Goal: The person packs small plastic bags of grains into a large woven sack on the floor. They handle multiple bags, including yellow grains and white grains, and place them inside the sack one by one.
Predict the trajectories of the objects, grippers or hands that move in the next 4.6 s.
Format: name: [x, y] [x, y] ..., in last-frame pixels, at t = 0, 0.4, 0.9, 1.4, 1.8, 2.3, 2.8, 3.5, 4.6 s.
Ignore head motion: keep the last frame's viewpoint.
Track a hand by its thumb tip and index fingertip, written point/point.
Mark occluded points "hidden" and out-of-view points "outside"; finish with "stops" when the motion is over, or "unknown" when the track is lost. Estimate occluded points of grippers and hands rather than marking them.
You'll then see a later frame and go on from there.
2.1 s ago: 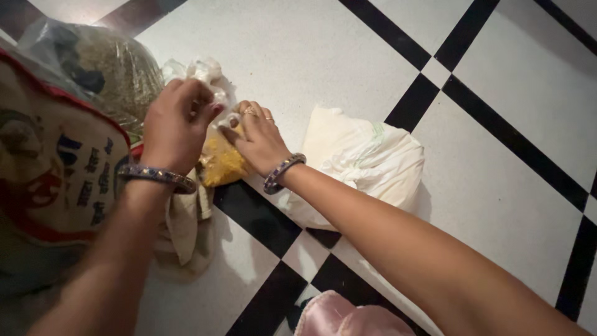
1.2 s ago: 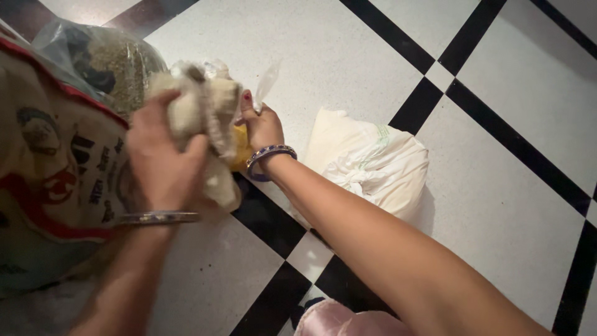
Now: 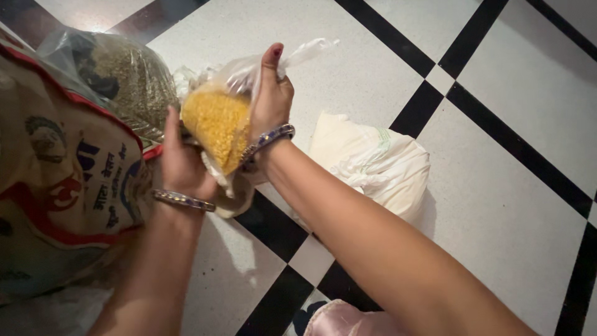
clear plastic bag of yellow grains: [220, 125] [229, 111] [208, 121] [179, 141] [176, 141] [197, 149] [201, 125] hidden [176, 132]
beige cloth rag: [222, 182] [241, 187] [236, 195] [238, 189] [233, 141] [222, 128] [241, 167] [194, 95] [221, 163]
left hand: [168, 110]/[213, 96] [208, 138]/[234, 144] [228, 138]/[191, 85] [120, 114]/[141, 102] [136, 120]/[149, 113] [177, 121]/[190, 107] [146, 111]/[167, 96] [161, 129]/[182, 124] [136, 104]/[158, 86]
right hand: [284, 50]/[254, 86] [278, 45]/[263, 78] [205, 90]/[207, 71] [206, 177]/[226, 108] [253, 100]/[238, 112] [216, 108]/[223, 107] [242, 114]/[213, 122] [167, 131]/[183, 120] [211, 166]/[223, 103]

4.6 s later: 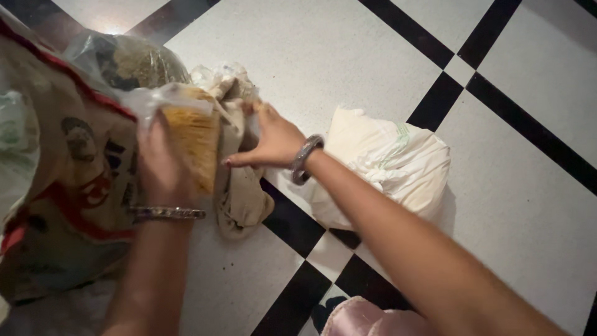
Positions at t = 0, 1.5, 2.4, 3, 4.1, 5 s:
clear plastic bag of yellow grains: [193, 133] [273, 104] [268, 89] [264, 106] outside outside
beige cloth rag: [238, 163] [261, 124] [260, 177] [229, 117] [246, 187] [246, 187]
left hand: [155, 104]/[176, 86] [252, 132]/[250, 110] [245, 119]/[257, 107] [239, 115]/[207, 102] outside outside
right hand: [227, 166]/[238, 103] [297, 81]/[278, 80] [325, 66]/[307, 65] [284, 66]/[281, 69] outside [21, 84]/[14, 58]

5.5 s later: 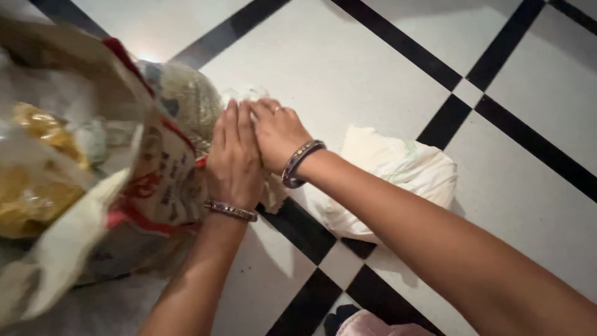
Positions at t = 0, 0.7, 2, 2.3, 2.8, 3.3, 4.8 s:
beige cloth rag: [271, 191] [258, 148] [305, 154] [284, 158] [286, 164] [286, 164] [353, 131]
knotted white plastic bag of grains: [392, 179] [392, 179] [401, 183] [411, 183] [398, 183] [390, 183] [396, 179]
left hand: [252, 139]/[241, 100] [286, 172]/[270, 140] [339, 202]/[323, 157] [340, 194]/[328, 150] [372, 155]/[334, 137] [348, 204]/[333, 147] [341, 157]/[344, 136]
right hand: [257, 146]/[246, 108] [281, 176]/[273, 135] [346, 185]/[345, 148] [352, 185]/[358, 140] [425, 138]/[390, 152] [404, 151]/[396, 160] [355, 181]/[351, 176]

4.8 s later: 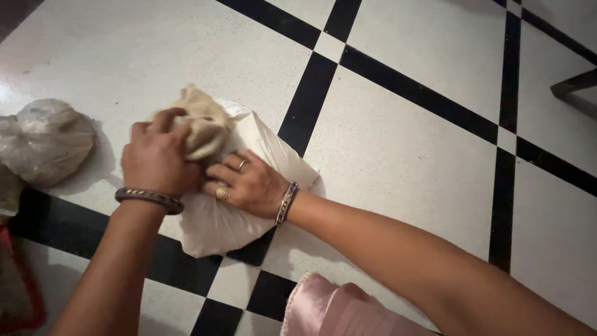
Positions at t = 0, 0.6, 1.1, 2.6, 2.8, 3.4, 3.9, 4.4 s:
beige cloth rag: [198, 126] [141, 95] [146, 139] [218, 66] [251, 57] [235, 110] [282, 113] [250, 126]
knotted white plastic bag of grains: [241, 187] [220, 147] [234, 153] [234, 159] [234, 159] [221, 159] [217, 156] [204, 163]
left hand: [196, 162]/[193, 133] [168, 151]/[139, 94] [164, 157]/[128, 116] [226, 92]/[201, 29] [247, 118]/[204, 42] [242, 160]/[217, 107] [239, 153]/[227, 108] [216, 152]/[210, 134]
right hand: [216, 189]/[210, 185] [210, 85]/[202, 76] [235, 102]/[218, 101] [212, 78]/[234, 41] [268, 29]/[287, 14] [238, 119]/[235, 101] [290, 98]/[287, 78] [255, 127]/[247, 103]

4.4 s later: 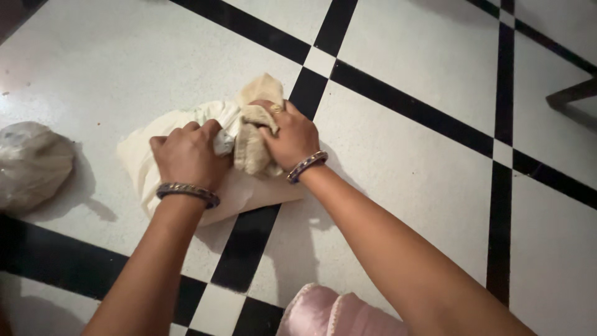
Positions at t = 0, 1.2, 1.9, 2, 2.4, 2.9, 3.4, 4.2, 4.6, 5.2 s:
beige cloth rag: [257, 126] [66, 111] [162, 138] [182, 142] [185, 139] [217, 153] stops
knotted white plastic bag of grains: [213, 163] [144, 219] [134, 220] [132, 219] [124, 236] [123, 246] [128, 233] [116, 217] outside hidden
left hand: [224, 154]/[218, 136] [75, 149]/[62, 161] [32, 146]/[49, 159] [22, 147]/[46, 160] [27, 147]/[48, 180] [90, 148]/[69, 160] [125, 251]/[75, 158] [95, 204]/outside outside unknown
right hand: [262, 128]/[254, 104] [93, 137]/[64, 88] [166, 149]/[166, 136] [189, 149]/[185, 136] [183, 134]/[157, 104] [123, 224]/[112, 162] [89, 200]/[86, 187] [123, 153]/[114, 144] outside unknown

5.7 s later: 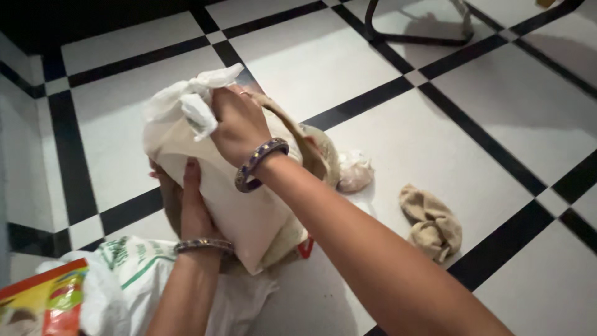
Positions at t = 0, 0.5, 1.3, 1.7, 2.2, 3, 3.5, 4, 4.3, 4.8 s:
knotted white plastic bag of grains: [229, 173] [218, 156] [217, 155] [215, 159] [198, 149] [217, 161] [210, 171] [207, 176] [217, 178] [221, 171]
large printed woven sack with red trim: [266, 219] [266, 219] [224, 234] [229, 236] [199, 235] [223, 228] [228, 231] [224, 229] [230, 235] [225, 239]
left hand: [191, 163]/[168, 149] [186, 153]/[170, 147] [255, 263]/[228, 235] [228, 248]/[235, 234] [176, 163]/[182, 163] [229, 118]/[196, 114] [232, 125]/[199, 107] [238, 135]/[207, 116] [238, 139]/[217, 119] [198, 128]/[165, 131]
right hand: [197, 116]/[207, 113] [206, 151]/[196, 121] [202, 139]/[208, 113] [209, 187]/[199, 127] [191, 173]/[191, 150] [256, 122]/[265, 129] [256, 123]/[251, 109] [261, 107]/[255, 96] [237, 106]/[222, 99] [245, 111]/[239, 105]

